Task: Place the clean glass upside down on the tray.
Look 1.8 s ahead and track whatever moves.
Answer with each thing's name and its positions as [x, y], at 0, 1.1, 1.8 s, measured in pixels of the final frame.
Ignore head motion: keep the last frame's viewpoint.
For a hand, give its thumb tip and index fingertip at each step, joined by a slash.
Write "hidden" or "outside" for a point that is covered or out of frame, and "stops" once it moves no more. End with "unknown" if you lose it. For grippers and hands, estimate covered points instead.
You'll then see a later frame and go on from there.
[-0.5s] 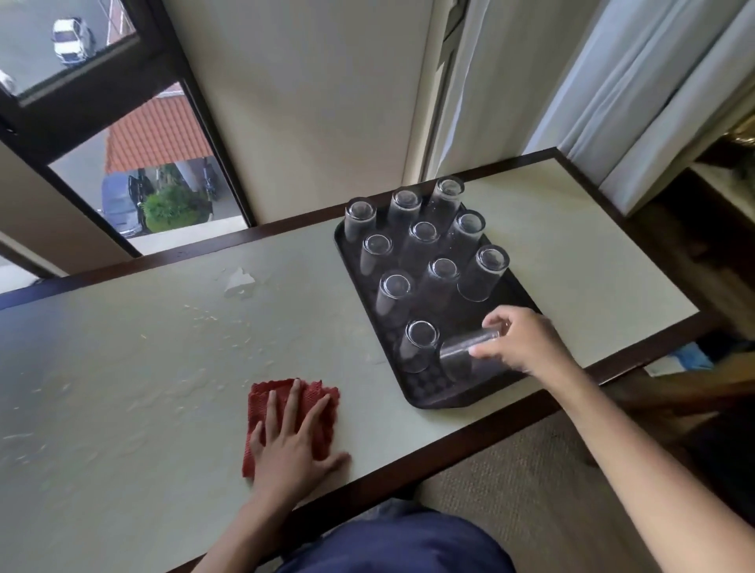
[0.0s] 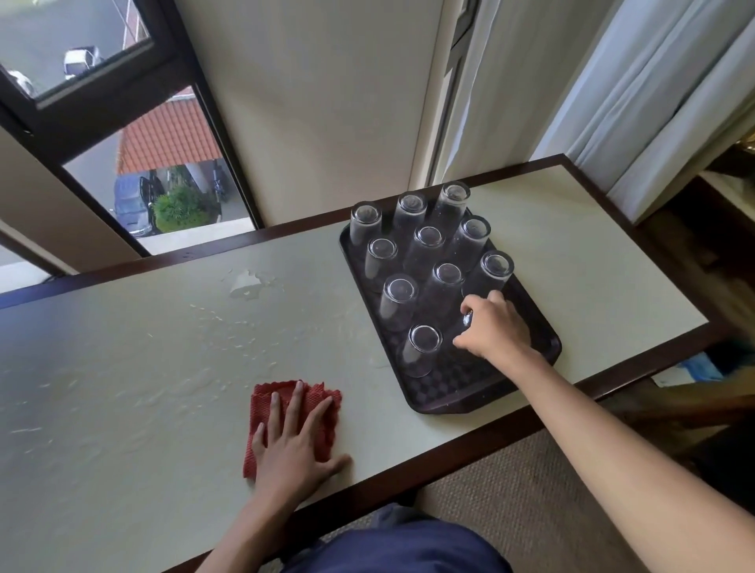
left hand: [349, 453]/[327, 392] [302, 431]/[285, 399] [234, 476]/[218, 440]
right hand: [459, 339]/[464, 310] [373, 368]/[373, 349] [301, 463]/[279, 417]

